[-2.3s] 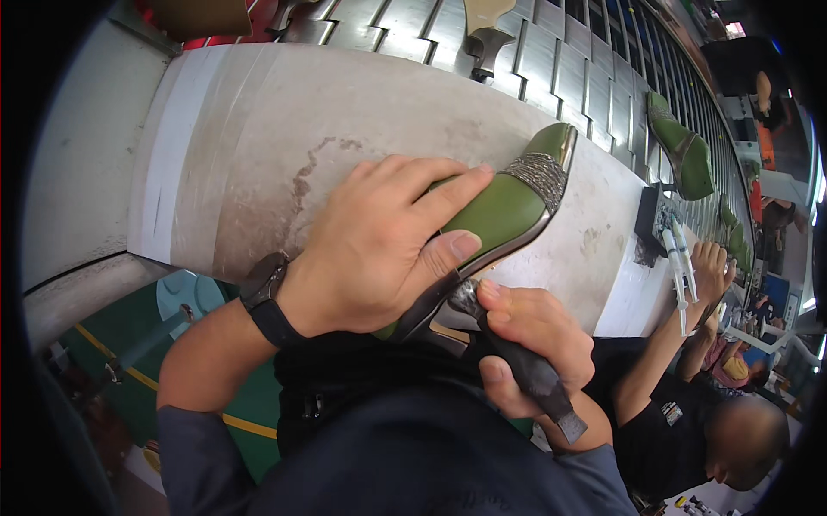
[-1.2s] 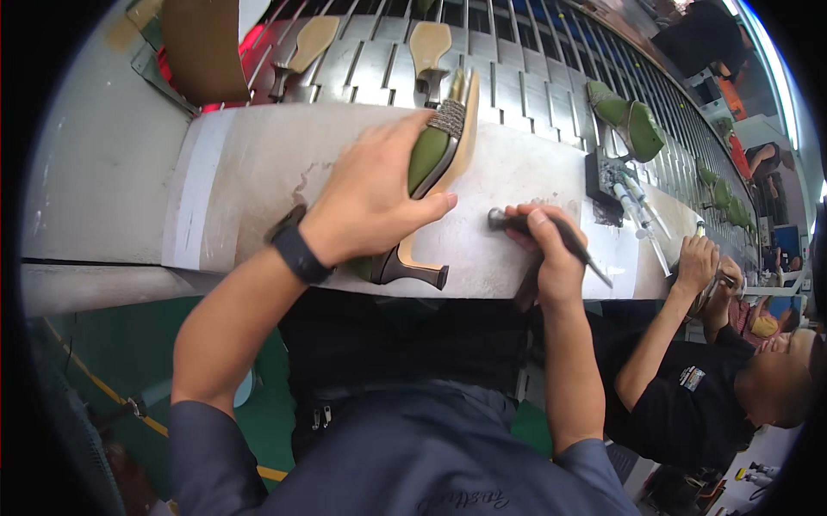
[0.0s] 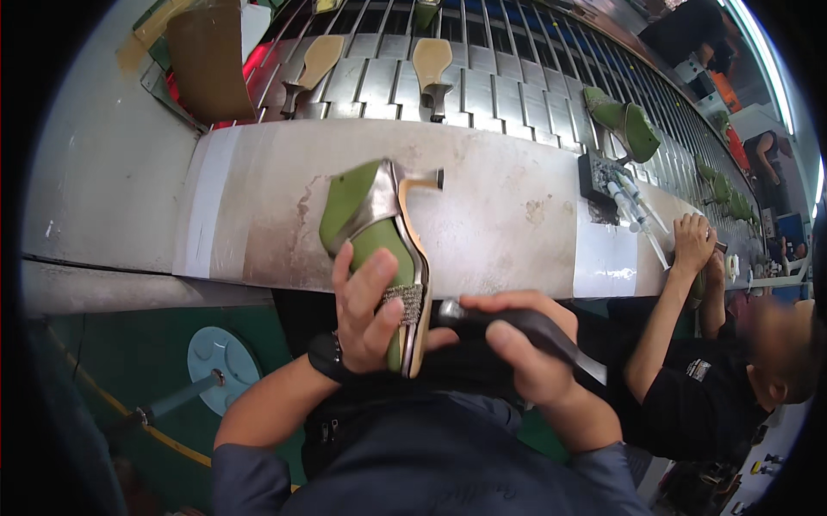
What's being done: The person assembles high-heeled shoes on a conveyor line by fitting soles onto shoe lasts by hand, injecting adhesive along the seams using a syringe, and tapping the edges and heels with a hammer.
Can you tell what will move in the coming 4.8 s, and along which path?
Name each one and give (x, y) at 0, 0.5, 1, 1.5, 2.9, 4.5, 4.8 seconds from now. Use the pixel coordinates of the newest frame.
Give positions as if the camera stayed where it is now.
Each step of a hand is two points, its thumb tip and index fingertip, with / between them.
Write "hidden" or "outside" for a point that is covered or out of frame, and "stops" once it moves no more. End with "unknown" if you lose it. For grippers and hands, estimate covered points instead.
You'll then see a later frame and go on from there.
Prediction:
green shoe last with metallic high-heeled sandal: (381, 245) (374, 242) (372, 245) (368, 245) (372, 239) (361, 219) (361, 216)
cobbler's hammer: (530, 329) (494, 317) (490, 296) (484, 277) (491, 240) (431, 186) (424, 162)
left hand: (444, 330)/(401, 304) (428, 319)/(394, 287) (418, 320)/(402, 308) (406, 309)/(400, 300) (375, 279)/(368, 238) (370, 263)/(368, 231) (368, 264)/(366, 232)
right hand: (491, 333)/(480, 305) (475, 307)/(458, 294) (476, 312)/(461, 291) (449, 316)/(440, 281) (480, 232)/(461, 229) (425, 213)/(419, 201) (414, 187)/(409, 179)

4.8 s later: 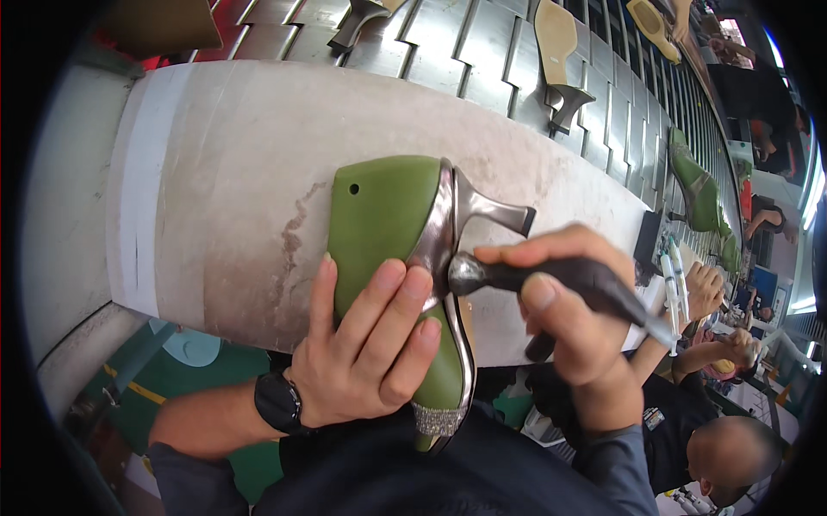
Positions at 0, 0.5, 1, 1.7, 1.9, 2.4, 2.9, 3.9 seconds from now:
green shoe last with metallic high-heeled sandal: (407, 264) (413, 288) (394, 267) (374, 429) (370, 434) (374, 429) (395, 434) (415, 417)
cobbler's hammer: (569, 280) (573, 236) (550, 250) stops
left hand: (409, 333)/(426, 317) (399, 313)/(421, 298) (417, 329)/(472, 319) (251, 358)/(380, 347) (250, 362)/(396, 378) (259, 361)/(400, 379) (403, 465)/(408, 381) (428, 441)/(420, 373)
right hand: (521, 282)/(511, 252) (499, 266)/(492, 256) (565, 264)/(578, 222) (446, 475)/(429, 405) (444, 477)/(422, 411) (444, 468)/(419, 409) (474, 469)/(457, 441) (447, 453)/(445, 448)

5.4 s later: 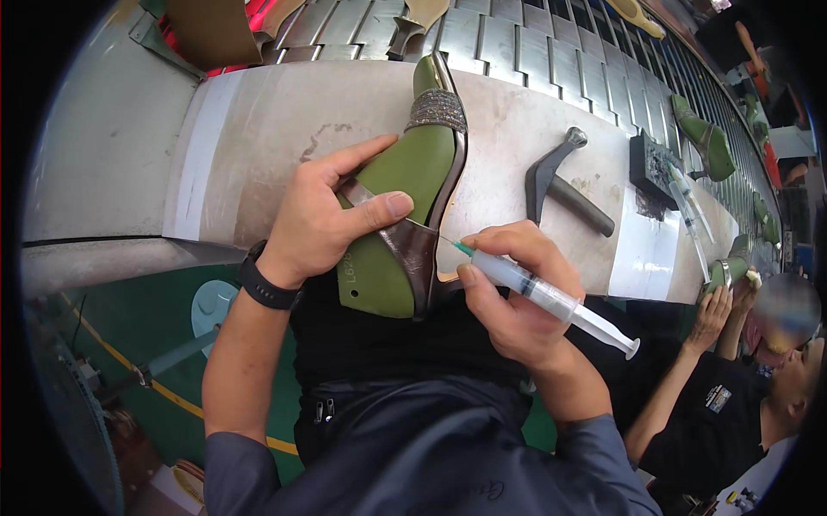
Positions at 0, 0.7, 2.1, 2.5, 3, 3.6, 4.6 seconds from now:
glue syringe with green needle hub: (543, 294) (527, 304) (518, 306) (517, 301) (510, 310) (505, 307) (503, 300)
right hand: (462, 262)/(481, 238) (449, 253)/(464, 252) (450, 255)/(459, 250) (450, 249)/(461, 246) (452, 262)/(459, 263) (455, 254)/(464, 256) (457, 251)/(467, 254)

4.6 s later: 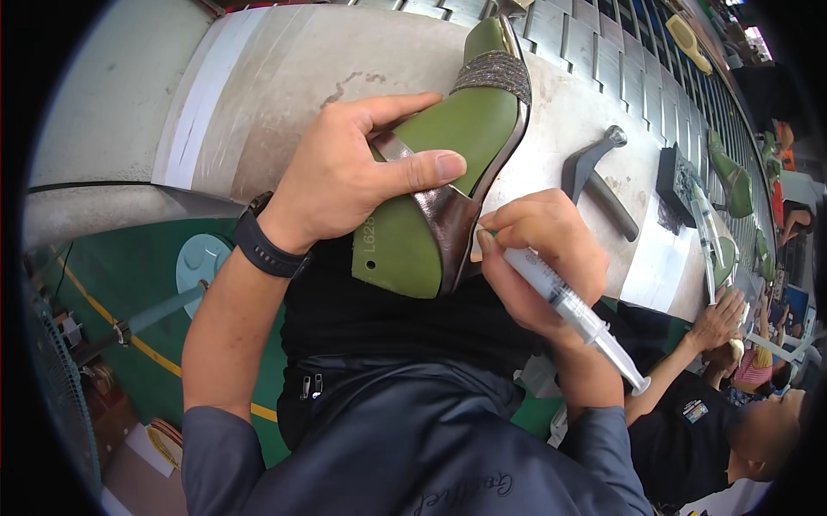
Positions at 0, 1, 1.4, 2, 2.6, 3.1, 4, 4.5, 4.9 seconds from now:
glue syringe with green needle hub: (566, 304) (569, 305) (579, 282) (566, 318) (584, 321) (531, 321) (504, 321) (504, 327) (499, 335)
left hand: (462, 160)/(440, 105) (460, 161)/(440, 104) (459, 161)/(438, 103) (456, 160)/(436, 101) (445, 158)/(430, 105) (436, 149)/(419, 98) stops
right hand: (489, 234)/(508, 241) (491, 236)/(509, 243) (493, 218)/(517, 217) (483, 242)/(500, 239) (557, 331)/(571, 274) (468, 425)/(509, 337) (453, 399)/(476, 353) (453, 407)/(476, 359) (452, 418)/(473, 368)

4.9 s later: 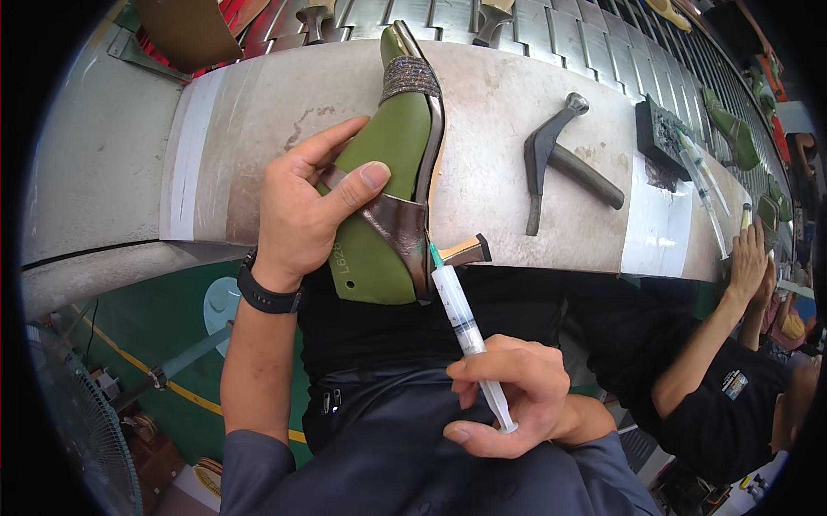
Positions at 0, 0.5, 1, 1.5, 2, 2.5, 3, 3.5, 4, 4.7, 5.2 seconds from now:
green shoe last with metallic high-heeled sandal: (393, 161) (395, 167) (382, 171) (402, 157) (401, 160) (400, 158) (399, 158) (372, 210) (414, 197) (401, 201) (334, 256)
glue syringe with green needle hub: (465, 329) (601, 286) (680, 183) (680, 196) stops
left hand: (385, 166)/(370, 118) (381, 164)/(372, 117) (369, 167)/(360, 121) (391, 160)/(375, 115) (393, 164)/(376, 117) (393, 164)/(375, 117) (392, 163)/(374, 118) (371, 205)/(306, 116) (425, 275)/(409, 225) (416, 282)/(402, 258) (349, 300)/(413, 262)
right hand: (443, 417)/(453, 365) (541, 390)/(573, 302) (684, 186)/(671, 163) (434, 296)/(450, 224) (437, 291)/(441, 225) (437, 292)/(439, 222) (442, 283)/(442, 209) (512, 304)/(499, 162) (437, 325)/(489, 224) (420, 344)/(475, 250) (382, 354)/(397, 261)

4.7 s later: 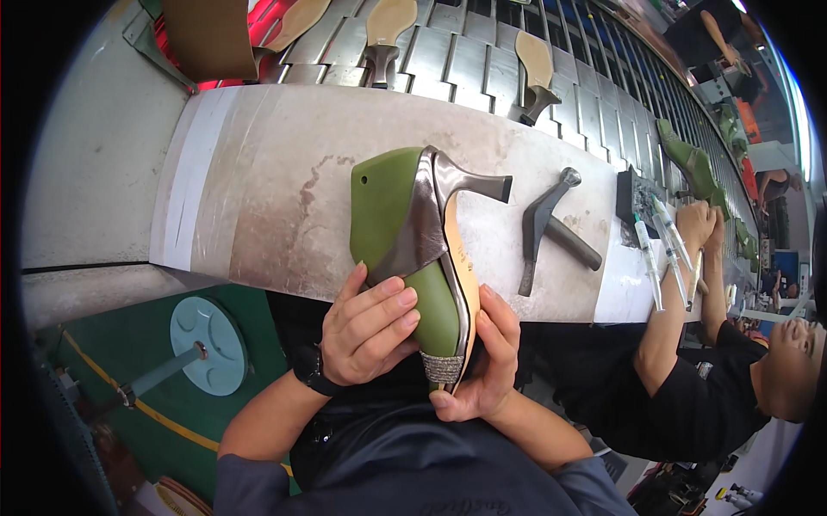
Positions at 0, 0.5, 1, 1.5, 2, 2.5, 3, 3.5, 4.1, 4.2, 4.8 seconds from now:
green shoe last with metallic high-heeled sandal: (420, 264) (352, 310) (160, 159) (150, 146) (133, 158) stops
tan sole with metallic heel: (388, 30) (388, 30) (388, 30) (388, 30) (388, 30) (442, 51) (441, 61) (420, 61) (520, 97) (503, 109) (429, 147)
green shoe last with metallic upper, no outsole: hidden outside outside outside outside outside outside outside (261, 114) (256, 118) (207, 142)
left hand: (421, 333)/(416, 314) (363, 350)/(410, 313) (199, 222)/(193, 200) (172, 197)/(119, 179) (371, 90)/(357, 47) (426, 92)/(437, 64) outside outside (249, 202)/(192, 136) (251, 207)/(195, 144) (229, 204)/(184, 161)
right hand: (426, 388)/(480, 309) (391, 398)/(417, 319) (492, 208)/(522, 159) (477, 179)/(492, 156) (424, 122)/(434, 115) (442, 75)/(444, 73) (457, 102)/(453, 93) (428, 97)/(438, 77) (450, 160)/(473, 110) (441, 191)/(453, 137) (455, 168)/(452, 238)

